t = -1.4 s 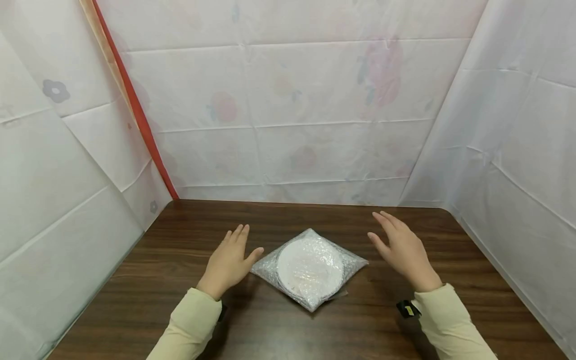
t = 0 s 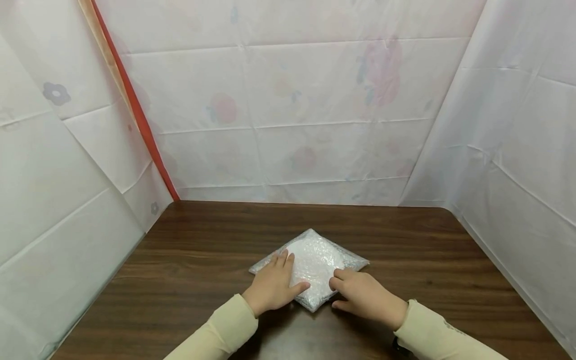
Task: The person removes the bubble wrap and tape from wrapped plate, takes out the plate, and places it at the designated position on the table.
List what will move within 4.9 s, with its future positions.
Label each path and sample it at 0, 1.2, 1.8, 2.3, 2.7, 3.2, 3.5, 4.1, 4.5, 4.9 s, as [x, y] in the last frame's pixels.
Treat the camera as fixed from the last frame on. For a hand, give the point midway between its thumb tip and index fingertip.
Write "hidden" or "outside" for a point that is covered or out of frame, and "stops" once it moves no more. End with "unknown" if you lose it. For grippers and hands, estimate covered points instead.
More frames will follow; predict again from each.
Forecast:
right hand: [328, 302] [331, 294] [333, 296] [333, 291] [334, 291] [334, 292] [334, 292] [335, 285] [336, 278] [333, 271]

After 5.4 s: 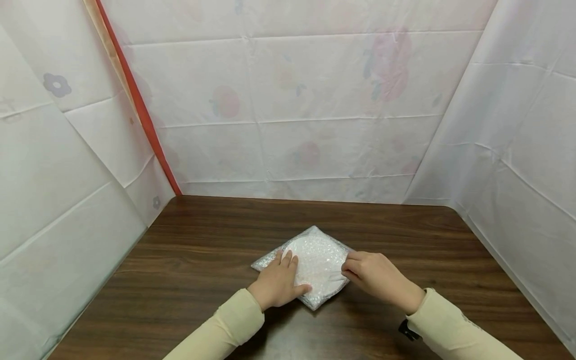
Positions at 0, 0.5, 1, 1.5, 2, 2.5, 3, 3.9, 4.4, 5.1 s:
clear bubble wrap sheet: [313, 266] [314, 266] [313, 266] [313, 266] [313, 265] [313, 265] [314, 264] [308, 261] [305, 254] [302, 252]
right hand: [337, 276] [340, 276] [341, 262] [341, 256] [338, 263] [337, 266] [331, 265] stops

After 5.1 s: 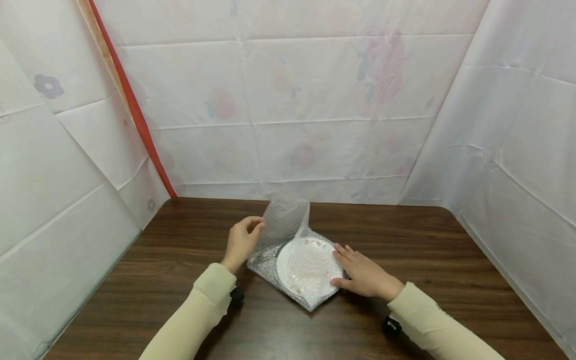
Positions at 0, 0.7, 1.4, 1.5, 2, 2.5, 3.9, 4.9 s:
left hand: [256, 223] [277, 237] [283, 246] stops

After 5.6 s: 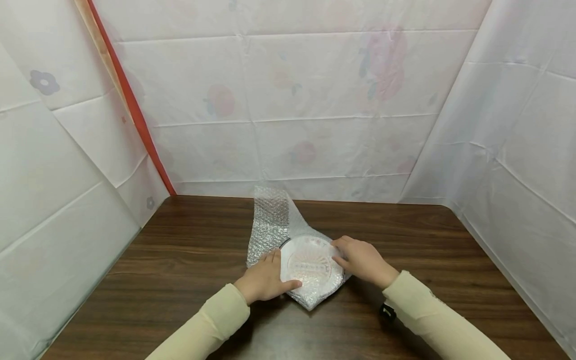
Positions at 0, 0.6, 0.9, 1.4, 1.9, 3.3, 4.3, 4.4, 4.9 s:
clear bubble wrap sheet: [298, 251] [302, 250] [303, 248] stops
right hand: [325, 253] [332, 241] [336, 237] [341, 232] [345, 230] [336, 225] [319, 251] [319, 251] unknown

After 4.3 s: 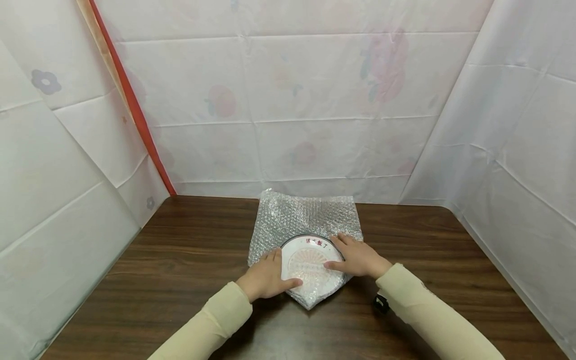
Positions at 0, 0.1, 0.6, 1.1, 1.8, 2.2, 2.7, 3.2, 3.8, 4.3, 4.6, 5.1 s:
clear bubble wrap sheet: [307, 245] [307, 245] [306, 246] [306, 246] [306, 246] [307, 249] [308, 249] [309, 250] [310, 252] [311, 252] stops

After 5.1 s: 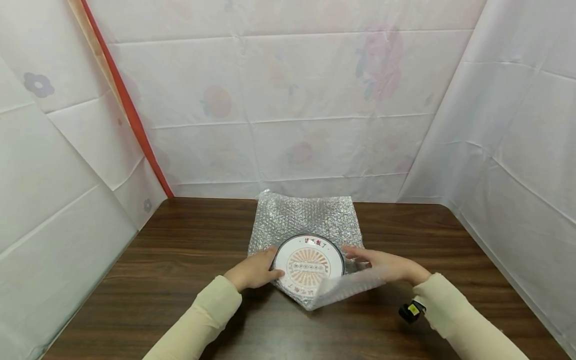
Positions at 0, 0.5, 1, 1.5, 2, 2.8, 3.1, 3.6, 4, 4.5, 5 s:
clear bubble wrap sheet: [311, 250] [312, 253] [314, 257] [314, 259] stops
right hand: [340, 263] [339, 277] [342, 286] [344, 289] [343, 288] [335, 267] [335, 271] [335, 272] unknown

